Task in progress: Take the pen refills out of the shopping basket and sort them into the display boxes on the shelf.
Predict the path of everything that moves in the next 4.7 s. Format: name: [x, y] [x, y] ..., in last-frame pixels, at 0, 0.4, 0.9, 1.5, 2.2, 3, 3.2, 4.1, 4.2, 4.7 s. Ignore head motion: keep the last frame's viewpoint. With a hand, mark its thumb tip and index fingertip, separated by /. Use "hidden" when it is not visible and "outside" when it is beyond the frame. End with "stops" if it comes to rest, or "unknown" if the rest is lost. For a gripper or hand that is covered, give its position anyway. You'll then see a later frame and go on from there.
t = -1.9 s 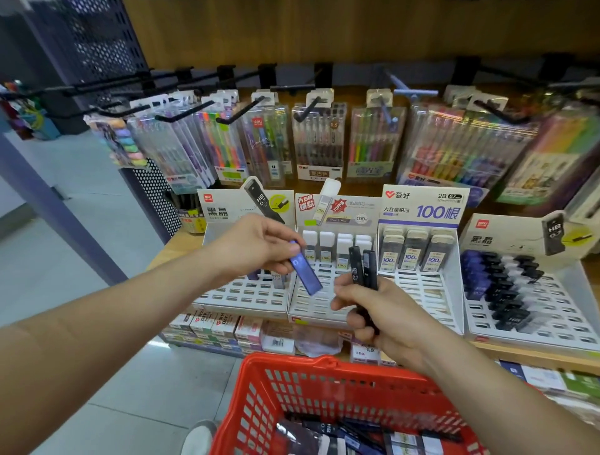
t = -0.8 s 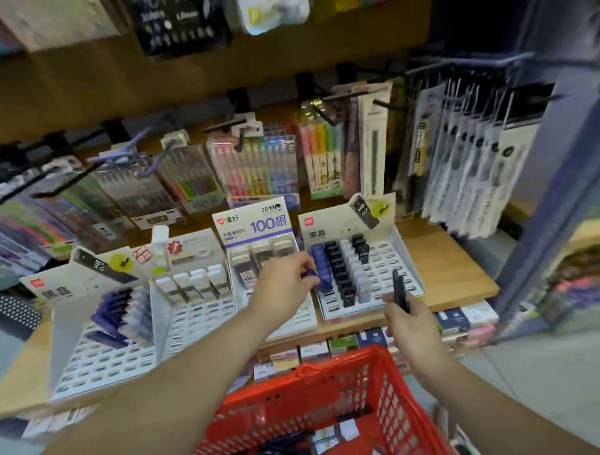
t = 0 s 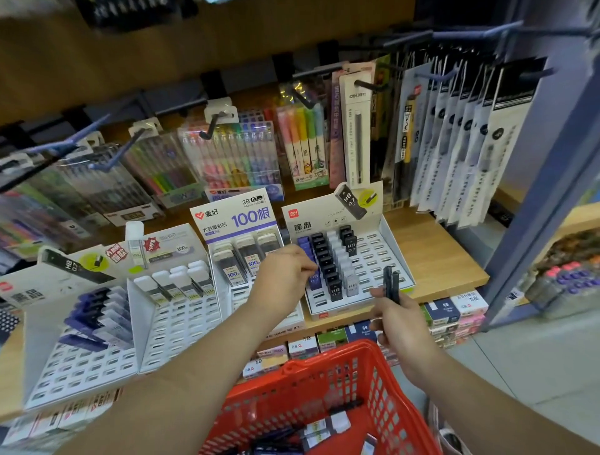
black HB lead refill case: [387, 284] [377, 262] [272, 284] [227, 286] [303, 288] [92, 326] [24, 338] [79, 340] [82, 339] [88, 337]
black HB lead refill case: [396, 290] [393, 268] [322, 272] [308, 268] [383, 274] [156, 300] [98, 304] [147, 324] [149, 324] [135, 334]
left hand: [309, 267]/[316, 261] [310, 266]/[320, 255] [267, 273]/[255, 262] [210, 273]/[213, 257] [296, 265]/[305, 253] [122, 283]/[124, 283] [54, 296]/[47, 296] [77, 325]/[87, 311] [80, 328]/[93, 314] [78, 319]/[99, 312]
right hand: [379, 305]/[370, 291] [369, 292]/[353, 280] [284, 304]/[283, 297] [294, 279]/[300, 275] [388, 269]/[370, 275] [137, 296]/[138, 294] [79, 306]/[87, 310] [126, 333]/[115, 334] [129, 335]/[116, 336] [117, 351]/[121, 339]

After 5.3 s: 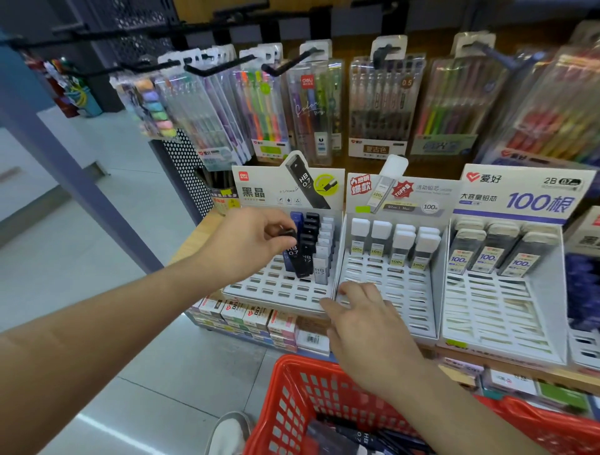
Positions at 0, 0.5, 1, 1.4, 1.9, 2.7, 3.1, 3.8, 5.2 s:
black HB lead refill case: [295, 254] [302, 265] stops
clear 100-lead case with white cap: hidden hidden hidden hidden hidden hidden hidden outside [549, 305]
left hand: [294, 239]/[296, 232] [300, 255]/[308, 244] [296, 242]/[312, 232] [372, 448]/[377, 447] outside outside outside outside [532, 261]/[550, 240]
right hand: [332, 321]/[319, 291] [334, 326]/[320, 292] [375, 339]/[354, 321] outside outside outside outside outside [581, 335]/[563, 345]

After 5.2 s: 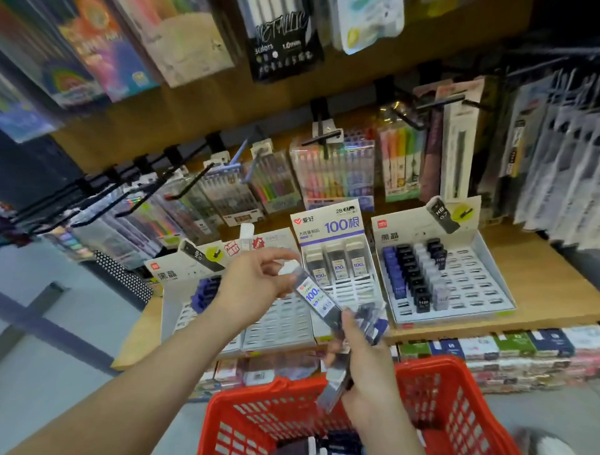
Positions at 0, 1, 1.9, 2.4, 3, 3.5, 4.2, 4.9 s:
clear 100-lead case with white cap: [313, 296] [325, 267] hidden hidden hidden hidden hidden hidden
clear 100-lead case with white cap: [354, 342] [386, 318] [348, 265] [347, 265] [354, 263] stops
clear 100-lead case with white cap: hidden [389, 342] [398, 337] [405, 321] [407, 309] [396, 292] [386, 301] [370, 301]
clear 100-lead case with white cap: hidden [384, 353] [387, 351] [391, 355] [397, 355] [411, 334] [408, 311] [396, 312]
blue HB lead refill case: [376, 333] [418, 325] [411, 334] [424, 324] [426, 314] [431, 302] [413, 303] [405, 306]
left hand: [299, 274]/[301, 260] [337, 250]/[344, 245] [334, 271]/[338, 261] [346, 254]/[342, 255] [356, 255]/[361, 247] [360, 239]/[364, 232] [351, 242]/[354, 240] [362, 265]/[362, 265]
right hand: [342, 308]/[337, 317] [388, 297]/[374, 297] [391, 306]/[389, 297] [398, 302]/[397, 292] [398, 305]/[384, 295] [394, 293]/[397, 280] [386, 306]/[388, 294] [374, 307]/[377, 294]

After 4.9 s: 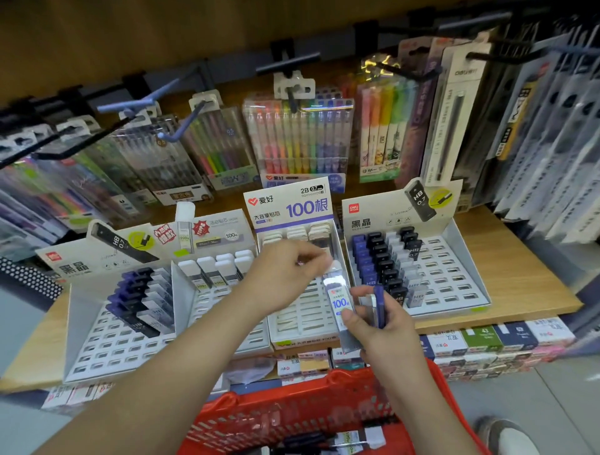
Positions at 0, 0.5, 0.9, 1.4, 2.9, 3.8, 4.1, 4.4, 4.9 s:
clear 100-lead case with white cap: [339, 302] [294, 261] [296, 257] [301, 263] hidden hidden hidden [300, 257] [300, 257]
clear 100-lead case with white cap: [368, 314] [365, 323] [355, 336] [352, 320] [316, 257] [323, 261] stops
blue HB lead refill case: [380, 308] [373, 314] [377, 304] [375, 305] [384, 328] [374, 331] [369, 328] [364, 316] [348, 293]
left hand: [330, 258]/[330, 257] [279, 239]/[280, 229] [289, 241]/[292, 233] [298, 252]/[302, 246] [313, 246]/[313, 238] [322, 244]/[322, 235] [323, 234]/[320, 232] [352, 277]/[363, 271] [322, 297]/[328, 282]
right hand: [343, 308]/[348, 293] [342, 303]/[343, 293] [339, 304]/[342, 287] [353, 289]/[337, 283] [365, 310]/[356, 302] [365, 300]/[353, 289] [364, 304]/[347, 293] [365, 293]/[327, 300] [378, 289]/[364, 294]

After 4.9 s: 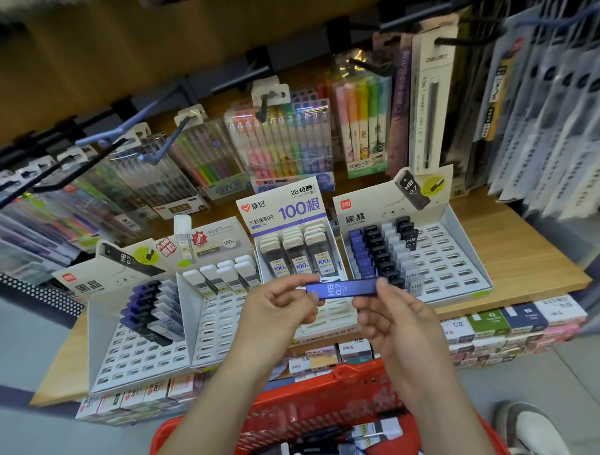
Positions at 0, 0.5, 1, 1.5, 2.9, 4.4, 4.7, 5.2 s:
blue HB lead refill case: [342, 289] [325, 287] [118, 322] [127, 342] [137, 339] stops
left hand: [317, 295]/[321, 280] [301, 271]/[310, 257] [82, 317]/[92, 307] [100, 340]/[108, 332] [113, 332]/[123, 323] outside outside [301, 441]/[296, 420]
right hand: [372, 282]/[358, 289] [376, 304]/[373, 296] [209, 369]/[199, 343] [169, 396]/[165, 352] [188, 392]/[177, 368] outside outside outside

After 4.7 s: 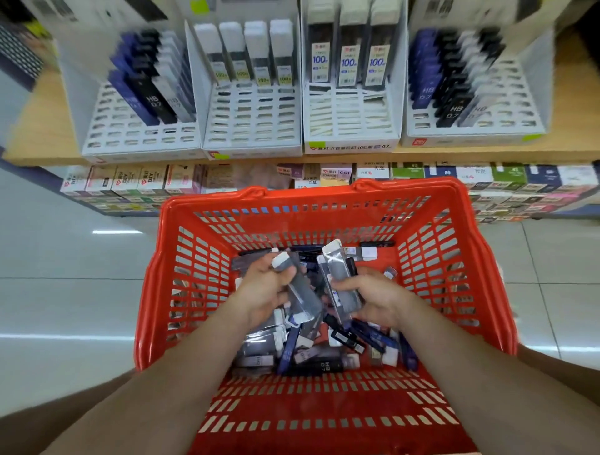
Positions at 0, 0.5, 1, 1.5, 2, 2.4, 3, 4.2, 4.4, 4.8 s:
clear 100-lead case with white cap: [297, 286] [327, 244] [338, 184] [336, 105] [322, 49] [324, 47] [324, 57] hidden hidden [344, 46]
clear 100-lead case with white cap: [333, 291] [343, 265] [359, 209] [394, 140] [427, 80] [413, 84] [418, 91] [348, 46] [358, 54] [357, 27]
bunch of lead refill cases: [343, 278] [354, 242] [367, 178] [415, 122] [453, 76] [438, 88] [439, 96] [420, 95] [421, 101] [434, 112]
left hand: [295, 271]/[298, 260] [326, 221]/[321, 206] [328, 134]/[322, 136] [312, 41]/[311, 42] [325, 12]/[317, 20] [333, 16]/[316, 23] [334, 23]/[329, 24] [367, 78]/[362, 84] [371, 61]/[350, 50] outside
right hand: [328, 288]/[338, 279] [327, 247]/[311, 246] [330, 176]/[326, 189] [362, 132]/[370, 131] [415, 66]/[409, 63] [410, 64]/[390, 76] [407, 95]/[391, 100] [383, 90]/[378, 99] [375, 108]/[386, 98] [398, 111]/[403, 97]

